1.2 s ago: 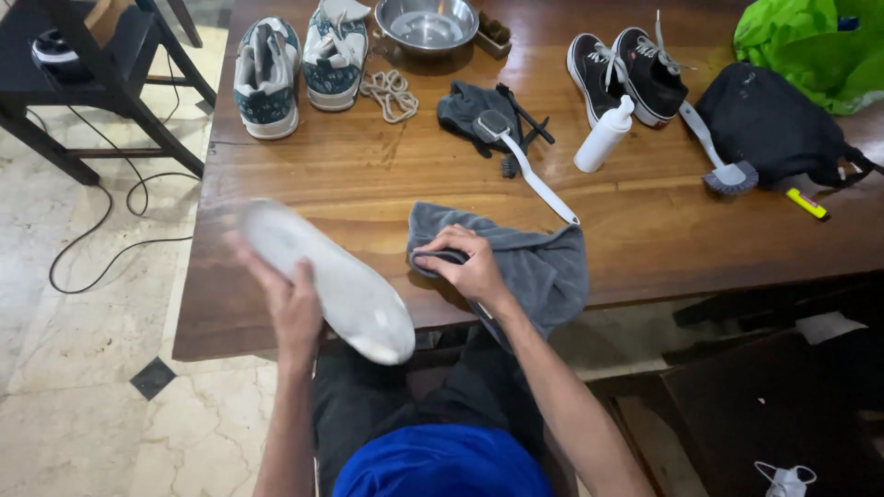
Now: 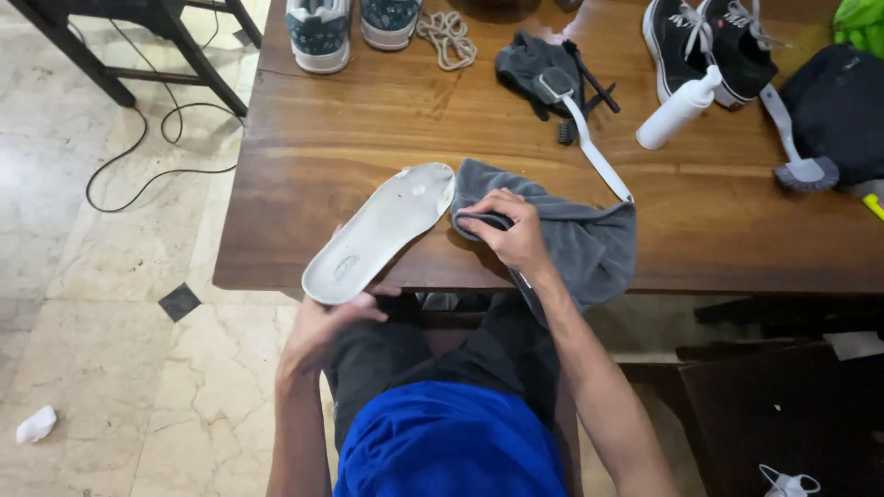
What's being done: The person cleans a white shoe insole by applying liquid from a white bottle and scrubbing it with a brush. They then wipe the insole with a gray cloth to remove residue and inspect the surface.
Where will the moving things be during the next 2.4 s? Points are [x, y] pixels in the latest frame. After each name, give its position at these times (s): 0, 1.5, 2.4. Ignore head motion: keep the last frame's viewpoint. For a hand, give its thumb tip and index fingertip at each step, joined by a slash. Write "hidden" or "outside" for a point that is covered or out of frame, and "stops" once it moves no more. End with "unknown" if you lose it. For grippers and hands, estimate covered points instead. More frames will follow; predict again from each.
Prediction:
white shoe insole: [380, 232] [417, 220] [408, 220]
gray cloth: [559, 240] [550, 230] [541, 222]
left hand: [374, 299]/[363, 250] [408, 275]/[394, 244] [399, 271]/[387, 242]
right hand: [457, 223]/[463, 215] [439, 210]/[445, 208] [431, 191]/[437, 191]

